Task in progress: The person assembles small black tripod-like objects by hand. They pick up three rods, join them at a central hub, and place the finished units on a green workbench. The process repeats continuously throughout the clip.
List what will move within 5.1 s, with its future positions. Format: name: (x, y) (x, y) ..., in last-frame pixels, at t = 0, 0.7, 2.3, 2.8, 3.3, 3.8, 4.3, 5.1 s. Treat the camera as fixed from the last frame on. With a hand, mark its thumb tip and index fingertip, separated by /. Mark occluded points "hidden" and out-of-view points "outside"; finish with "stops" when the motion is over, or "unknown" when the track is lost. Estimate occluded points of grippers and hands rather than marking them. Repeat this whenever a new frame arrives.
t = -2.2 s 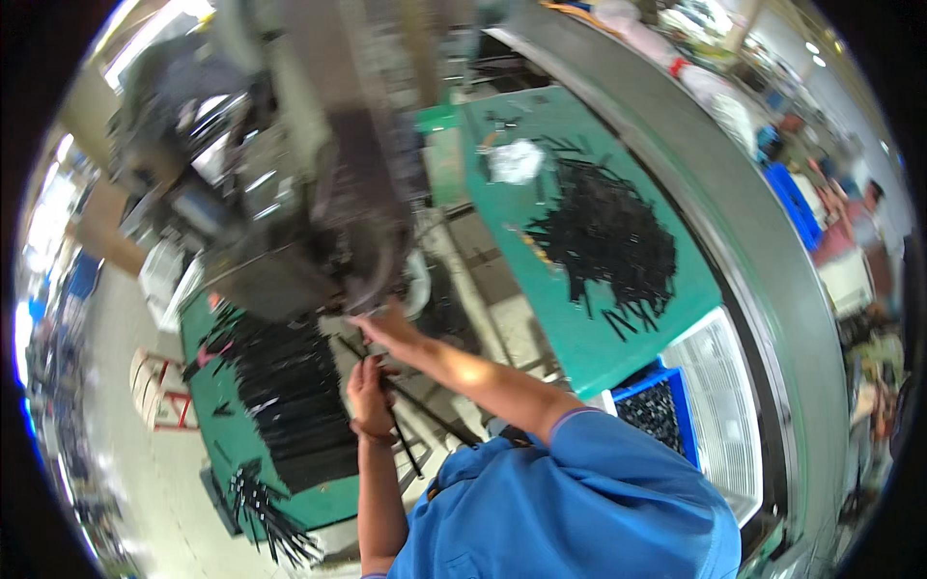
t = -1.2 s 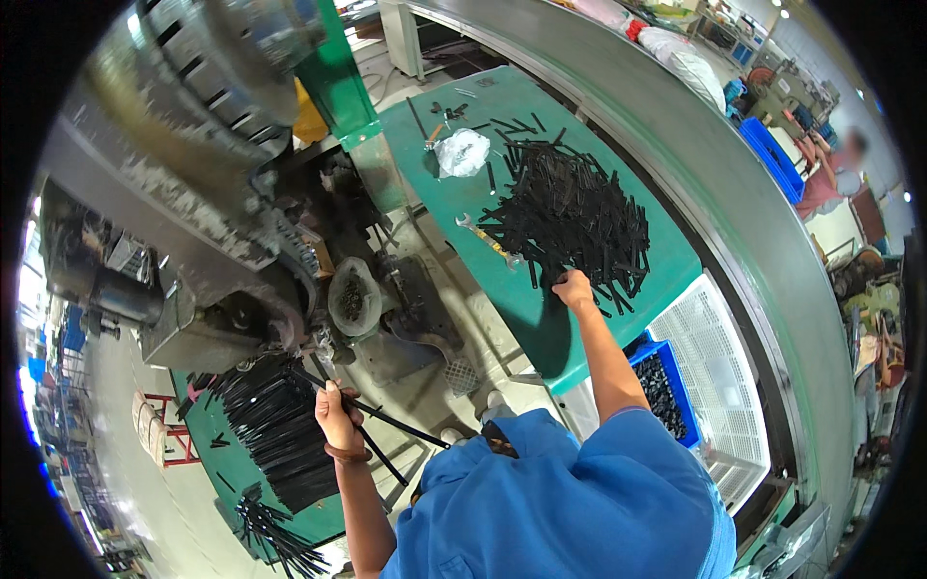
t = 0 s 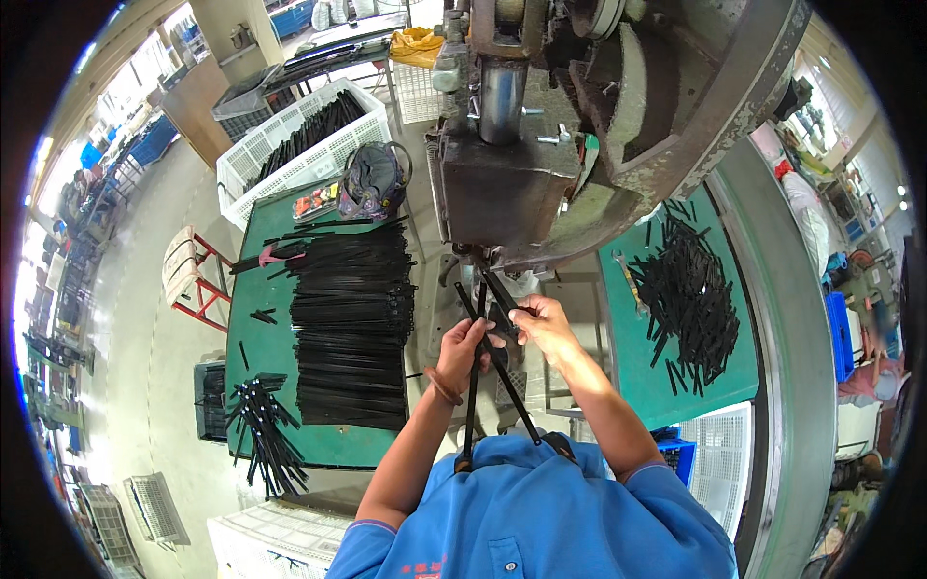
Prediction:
crossed pair of long black metal strips: (482, 347) (481, 352) (446, 386) (472, 368) (508, 341) (505, 346) (507, 348) (261, 436)
short black metal strip: (500, 292) (505, 300) (454, 315) (490, 303) (539, 284) (539, 291) (539, 290) hidden
short black metal strip: (510, 311) (555, 355) (473, 300) (473, 300) (467, 305) (466, 304) (466, 301) hidden
left hand: (481, 320)/(492, 326) (486, 320)/(494, 328) (432, 362)/(446, 365) (464, 345)/(477, 350) (507, 314)/(518, 320) (507, 324)/(517, 329) (513, 317)/(521, 323) (268, 434)/(257, 428)
right hand: (511, 312)/(507, 310) (564, 369)/(555, 366) (504, 257)/(509, 248) (485, 273)/(486, 284) (541, 352)/(525, 357) (527, 380)/(514, 384) (532, 375)/(519, 381) (404, 363)/(402, 354)

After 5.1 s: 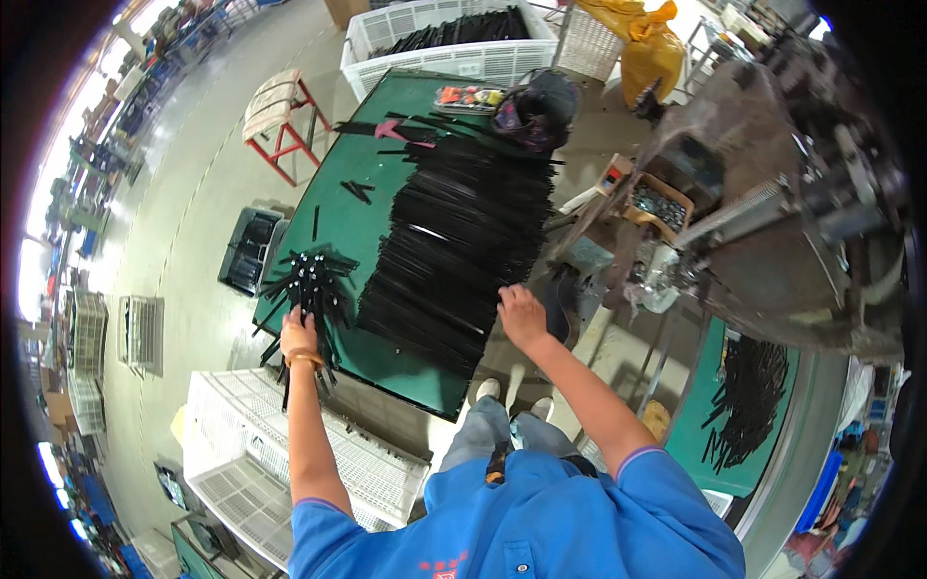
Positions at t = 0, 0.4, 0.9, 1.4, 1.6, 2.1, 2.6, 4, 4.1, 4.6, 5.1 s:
crossed pair of long black metal strips: hidden hidden (460, 286) (545, 319) (608, 325) (620, 322) (598, 322) (615, 322) (619, 325) (621, 328) (621, 333)
left hand: (310, 318)/(299, 307) (314, 329)/(303, 312) (422, 335)/(417, 321) (542, 310)/(551, 306) (610, 324)/(615, 322) (631, 307)/(632, 309) (592, 303)/(600, 306) (597, 328)/(599, 325) (606, 335)/(611, 336) (615, 341)/(617, 344) (625, 322)/(628, 323)
right hand: (501, 309)/(503, 299) (496, 301)/(501, 295) (503, 296)/(508, 294) (611, 337)/(608, 340) (667, 270)/(675, 259) (661, 276)/(667, 264) (638, 273)/(630, 277) (629, 359)/(632, 362) (629, 358)/(631, 361) (628, 357)/(629, 363) (623, 385)/(627, 385)

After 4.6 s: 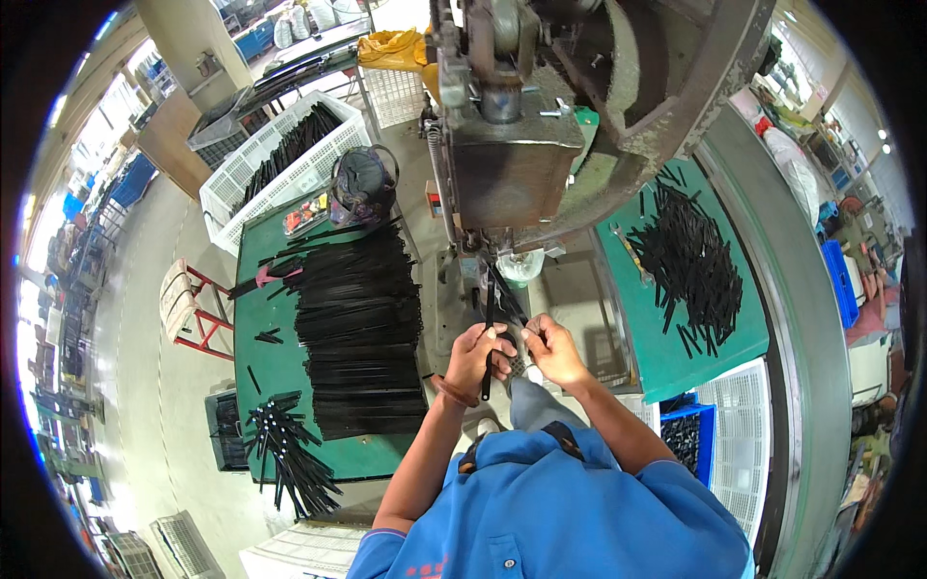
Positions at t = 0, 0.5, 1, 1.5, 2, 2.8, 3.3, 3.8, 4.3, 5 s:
crossed pair of long black metal strips: (497, 316) (497, 320) (500, 336) (488, 341) (485, 341) (495, 335) (499, 338) (498, 334) (504, 327) (442, 380)
short black metal strip: hidden hidden hidden hidden hidden (590, 307) (505, 285) (512, 287) (525, 262) (443, 313)
short black metal strip: hidden hidden hidden hidden hidden hidden (537, 320) (573, 386) (569, 363) (488, 294)
left hand: (494, 329)/(504, 329) (489, 310)/(499, 308) (487, 306)/(496, 314) (477, 310)/(483, 321) (472, 313)/(478, 325) (486, 315)/(492, 321) (491, 311)/(496, 318) (496, 313)/(500, 318) (498, 306)/(502, 311) (430, 365)/(440, 368)
right hand: (522, 333)/(528, 336) (532, 357)/(537, 355) (541, 337)/(541, 334) (476, 265)/(480, 263) (645, 286)/(656, 286) (589, 301)/(589, 305) (515, 297)/(516, 303) (562, 358)/(561, 368) (568, 344)/(565, 352) (486, 269)/(487, 281)

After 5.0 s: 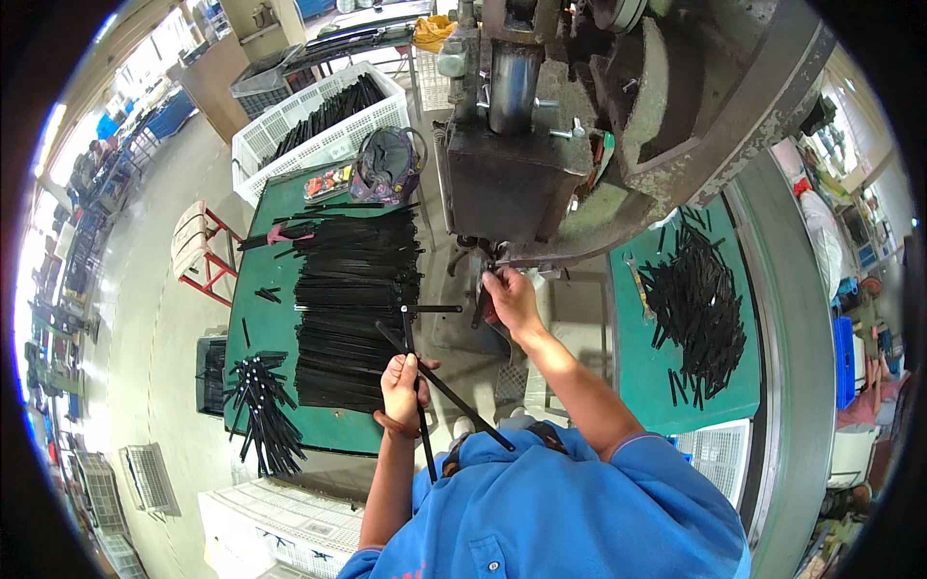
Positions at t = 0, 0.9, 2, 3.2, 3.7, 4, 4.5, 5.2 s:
crossed pair of long black metal strips: (419, 373) (462, 364) (504, 338) (447, 344) (344, 430) (323, 457) (264, 434) hidden
short black metal strip: (433, 308) (488, 303) (547, 287) (474, 281) (309, 359) (284, 392) hidden hidden
short black metal strip: (479, 300) (478, 287) (465, 293) (417, 301) (260, 413) (245, 446) hidden hidden
left hand: (410, 357)/(420, 362) (458, 352)/(466, 356) (507, 318)/(511, 324) (451, 339)/(450, 324) (325, 427)/(331, 394) (306, 457)/(310, 425) (266, 430)/(261, 425) (357, 383)/(346, 362)
right hand: (486, 274)/(485, 285) (521, 235)/(521, 235) (519, 377)/(523, 378) (460, 388)/(463, 383) (445, 423)/(447, 421) (414, 412)/(416, 410) (394, 375)/(392, 372) (411, 380)/(411, 376)

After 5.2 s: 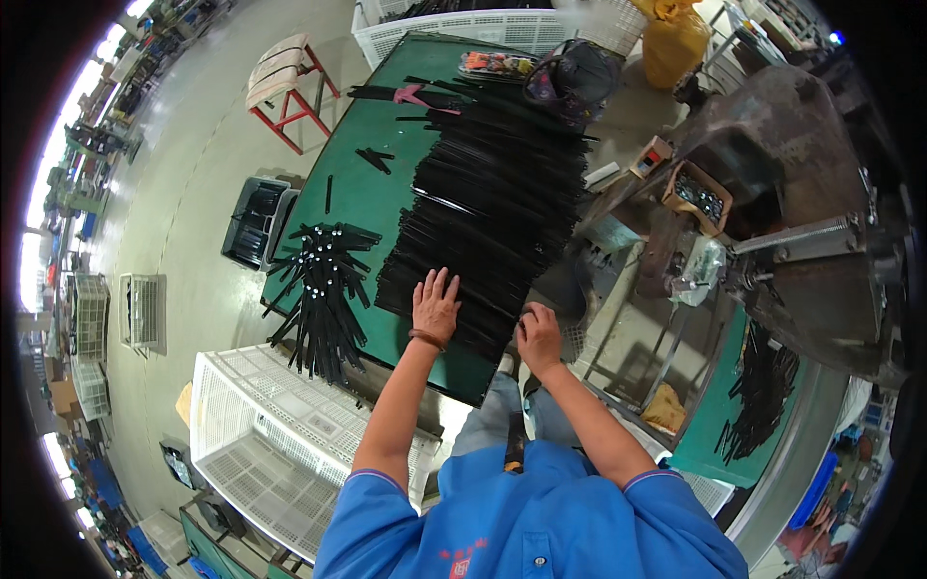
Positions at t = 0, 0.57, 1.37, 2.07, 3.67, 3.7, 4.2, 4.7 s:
crossed pair of long black metal strips: hidden (482, 300) (519, 334) (657, 325) (674, 321) (673, 320) (659, 329) (668, 333)
left hand: (455, 301)/(453, 274) (473, 302)/(475, 298) (516, 319)/(525, 315) (665, 328)/(669, 323) (674, 324)/(704, 314) (673, 324)/(703, 311) (643, 354)/(648, 351) (654, 354)/(657, 345)
right hand: (521, 325)/(523, 321) (518, 324)/(521, 324) (567, 364)/(570, 364) (696, 347)/(696, 350) (675, 354)/(666, 352) (673, 353)/(663, 351) (670, 350)/(658, 346) (680, 354)/(668, 350)

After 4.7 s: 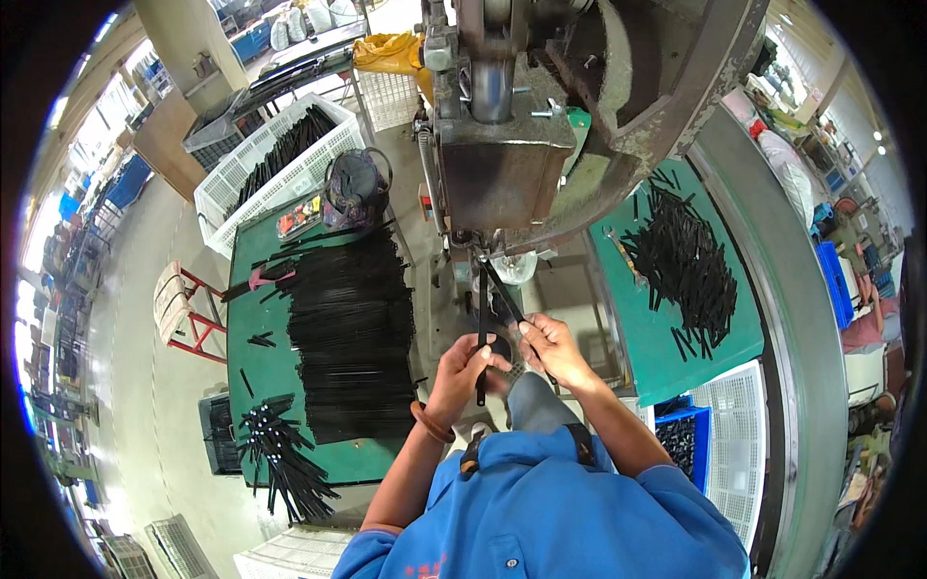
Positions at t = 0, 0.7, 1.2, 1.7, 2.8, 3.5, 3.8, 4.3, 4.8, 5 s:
crossed pair of long black metal strips: (492, 321) (491, 338) (489, 340) (484, 347) (485, 342) (490, 334) (492, 333) (493, 334) (454, 355) (433, 378)
short black metal strip: hidden hidden hidden hidden (671, 283) (500, 273) (504, 291) (509, 282) (466, 291) (433, 312)
short black metal strip: hidden hidden hidden hidden hidden hidden hidden (559, 336) (505, 300) (486, 295)
left hand: (485, 347)/(492, 337) (483, 314)/(491, 322) (480, 316)/(487, 321) (475, 317)/(482, 322) (476, 319)/(483, 324) (484, 316)/(492, 321) (487, 313)/(496, 318) (490, 311)/(499, 317) (445, 336)/(456, 338) (420, 358)/(432, 361)
right hand: (522, 327)/(512, 332) (537, 367)/(532, 370) (499, 239)/(499, 229) (468, 268)/(472, 260) (671, 289)/(673, 286) (493, 273)/(494, 278) (517, 290)/(520, 302) (555, 328)/(556, 343) (502, 290)/(508, 301) (483, 281)/(487, 296)

